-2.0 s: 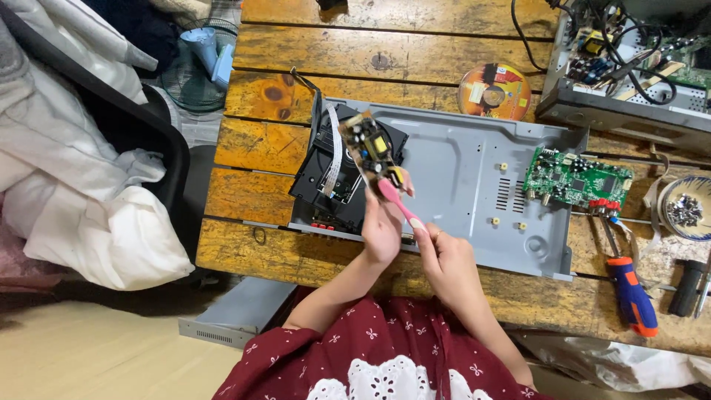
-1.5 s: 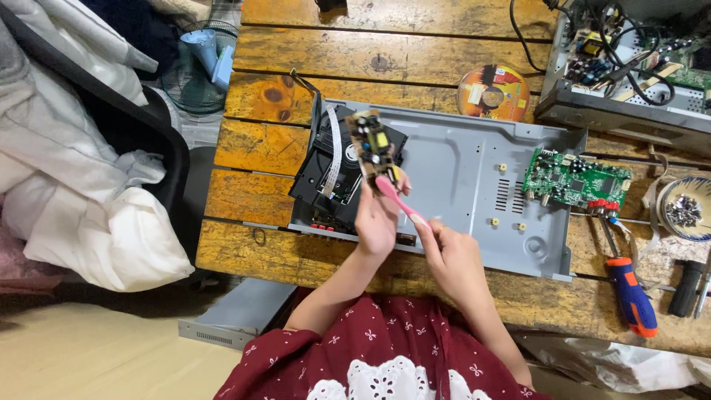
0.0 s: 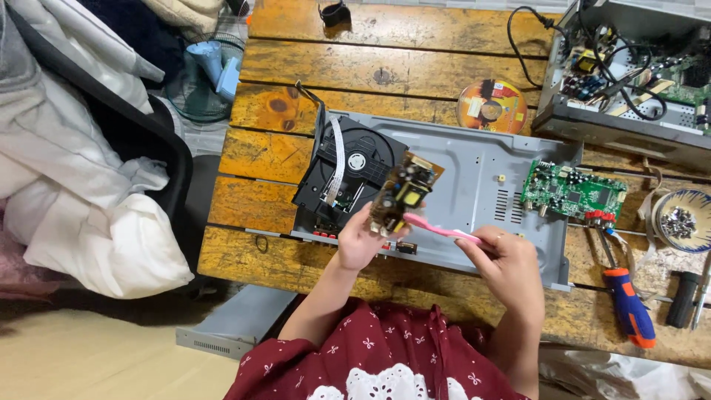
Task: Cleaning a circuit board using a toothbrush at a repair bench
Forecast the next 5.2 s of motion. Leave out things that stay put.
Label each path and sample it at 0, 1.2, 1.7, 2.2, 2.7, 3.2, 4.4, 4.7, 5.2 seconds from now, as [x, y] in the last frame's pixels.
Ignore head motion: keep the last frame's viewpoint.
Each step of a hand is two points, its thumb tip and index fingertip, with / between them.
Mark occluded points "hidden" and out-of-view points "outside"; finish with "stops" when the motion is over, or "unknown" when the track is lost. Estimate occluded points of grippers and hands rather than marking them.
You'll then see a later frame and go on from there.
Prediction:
small brown and green circuit board: [404, 194] [436, 215] [422, 201] [421, 202] [412, 194] [403, 179] [377, 162] [386, 162] [404, 175]
pink toothbrush: [453, 233] [454, 222] [432, 227] [441, 222] [428, 233] [414, 236] [410, 232] [414, 231] [426, 231]
left hand: [369, 206]/[403, 206] [400, 227]/[432, 210] [393, 220]/[425, 192] [390, 221]/[419, 194] [380, 218]/[407, 197] [376, 208]/[403, 185] [366, 200]/[394, 172] [367, 200]/[405, 192] [372, 206]/[400, 190]
right hand: [460, 241]/[466, 250] [458, 234]/[457, 266] [437, 238]/[445, 272] [441, 236]/[447, 269] [432, 245]/[439, 274] [419, 242]/[437, 269] [417, 242]/[432, 269] [419, 238]/[437, 267] [431, 239]/[442, 262]

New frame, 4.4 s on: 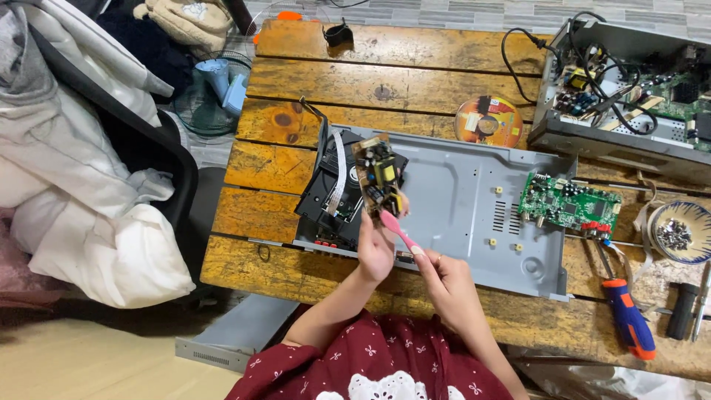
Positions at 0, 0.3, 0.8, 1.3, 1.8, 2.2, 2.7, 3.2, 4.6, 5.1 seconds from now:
small brown and green circuit board: [379, 176] [387, 176] [404, 188] [416, 194] [419, 198] [379, 176] [383, 183] [403, 201] [408, 196] [389, 188]
pink toothbrush: [411, 244] [415, 243] [427, 244] [444, 232] [444, 230] [413, 246] [419, 233] [440, 229] [453, 229] [439, 233]
left hand: [368, 213]/[395, 186] [369, 213]/[406, 205] [374, 219]/[401, 203] [384, 214]/[420, 209] [390, 212]/[420, 201] [360, 203]/[390, 175] [363, 210]/[388, 183] [380, 225]/[407, 206] [383, 232]/[404, 188] [378, 223]/[364, 176]
right hand: [417, 254]/[432, 281] [420, 250]/[437, 279] [432, 252]/[442, 274] [448, 241]/[459, 269] [445, 241]/[445, 273] [417, 256]/[433, 284] [426, 245]/[423, 279] [443, 239]/[427, 279] [451, 240]/[439, 275] [437, 244]/[437, 280]

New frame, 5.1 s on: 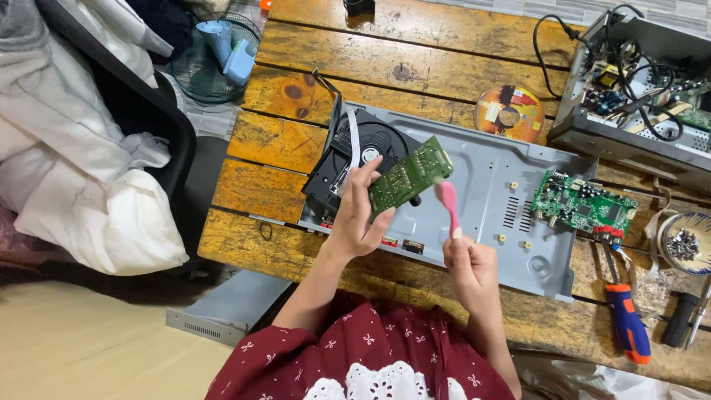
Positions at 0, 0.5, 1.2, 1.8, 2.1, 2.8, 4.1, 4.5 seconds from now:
small brown and green circuit board: [409, 176] [388, 186] stops
pink toothbrush: [455, 226] [438, 212] [397, 213] [386, 229] [428, 199] [430, 207] [408, 200] [382, 228]
left hand: [394, 211]/[383, 160] [387, 207]/[379, 168] [382, 210]/[366, 179] [383, 214]/[366, 184] [382, 213]/[366, 183] [381, 213]/[365, 183] [381, 214]/[366, 181] [381, 218]/[347, 172]
right hand: [454, 237]/[448, 274] [448, 229]/[445, 228] [411, 249]/[398, 222] [407, 263]/[389, 237] [440, 238]/[427, 209] [438, 247]/[428, 215] [420, 238]/[410, 207] [407, 261]/[386, 234]

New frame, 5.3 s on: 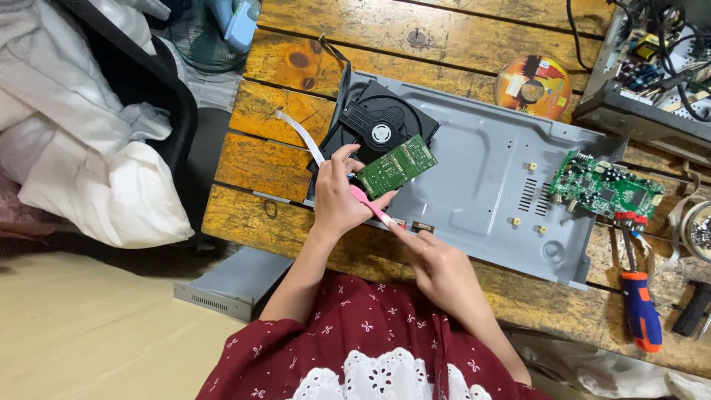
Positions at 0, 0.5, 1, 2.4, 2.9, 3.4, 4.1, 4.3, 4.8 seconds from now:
small brown and green circuit board: [397, 168] [396, 165] [397, 162] [384, 144] [370, 141] [373, 142] [371, 143] [369, 143] [381, 144]
pink toothbrush: [384, 218] [418, 204] [403, 219] [426, 224] [428, 214] [420, 210] [411, 212] [410, 210] [431, 220]
left hand: [387, 195]/[357, 149] [384, 195]/[361, 150] [378, 191]/[365, 148] [386, 192]/[411, 160] [373, 186]/[398, 147] [378, 189]/[403, 147] [372, 194]/[400, 148] [366, 190]/[396, 149] [352, 176]/[407, 162]
right hand: [412, 253]/[392, 227] [443, 238]/[426, 217] [430, 253]/[417, 230] [442, 256]/[439, 233] [441, 248]/[431, 222] [432, 245]/[425, 218] [424, 243]/[417, 218] [423, 243]/[415, 218] [450, 244]/[437, 227]

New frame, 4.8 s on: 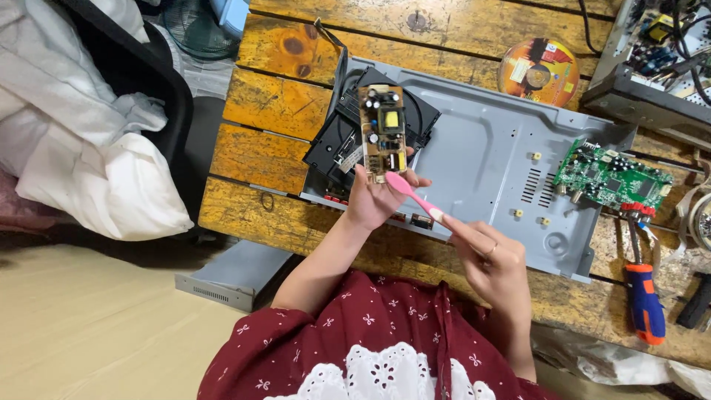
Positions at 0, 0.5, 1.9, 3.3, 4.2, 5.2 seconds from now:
small brown and green circuit board: [382, 132] [411, 148] [410, 147] [422, 154] [415, 156] [418, 170]
pink toothbrush: [434, 212] [446, 218] [456, 216] [449, 201] [482, 199] [481, 199]
left hand: [352, 167]/[409, 151] [362, 171]/[418, 169] [371, 164]/[416, 179] [387, 173]/[428, 187] [371, 175]/[422, 187] [377, 188]/[425, 194]
right hand: [454, 236]/[440, 219] [472, 234]/[455, 223] [480, 232]/[465, 220] [467, 220]/[454, 208] [494, 219]/[489, 205] [479, 221]/[484, 205]

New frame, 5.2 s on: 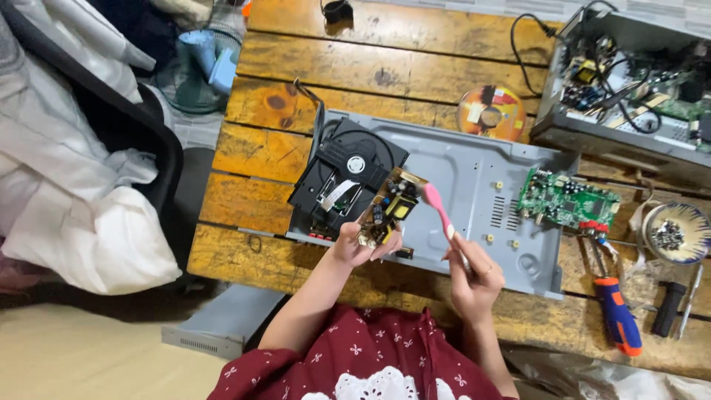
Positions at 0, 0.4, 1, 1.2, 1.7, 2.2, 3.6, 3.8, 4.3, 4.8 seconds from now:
small brown and green circuit board: [392, 208] [389, 203] [394, 201] [402, 178] [424, 147] [405, 132] [391, 102] [390, 112] [391, 136] [389, 149]
pink toothbrush: [449, 230] [442, 232] [446, 227] [485, 215] [558, 185] [491, 178] [466, 172] [439, 167] [425, 214] [454, 179]
left hand: [355, 226]/[401, 229] [367, 225]/[394, 227] [372, 226]/[406, 216] [386, 225]/[415, 208] [418, 219]/[464, 167] [399, 204]/[417, 133] [383, 148]/[349, 87] [382, 151]/[351, 97] [390, 182]/[370, 117] [380, 180]/[375, 123]
right hand: [450, 251]/[452, 236] [448, 254]/[447, 237] [454, 252]/[455, 233] [494, 247]/[494, 224] [566, 229]/[577, 197] [510, 219]/[502, 187] [492, 214]/[475, 183] [473, 205]/[455, 162] [456, 245]/[447, 198] [467, 226]/[466, 178]

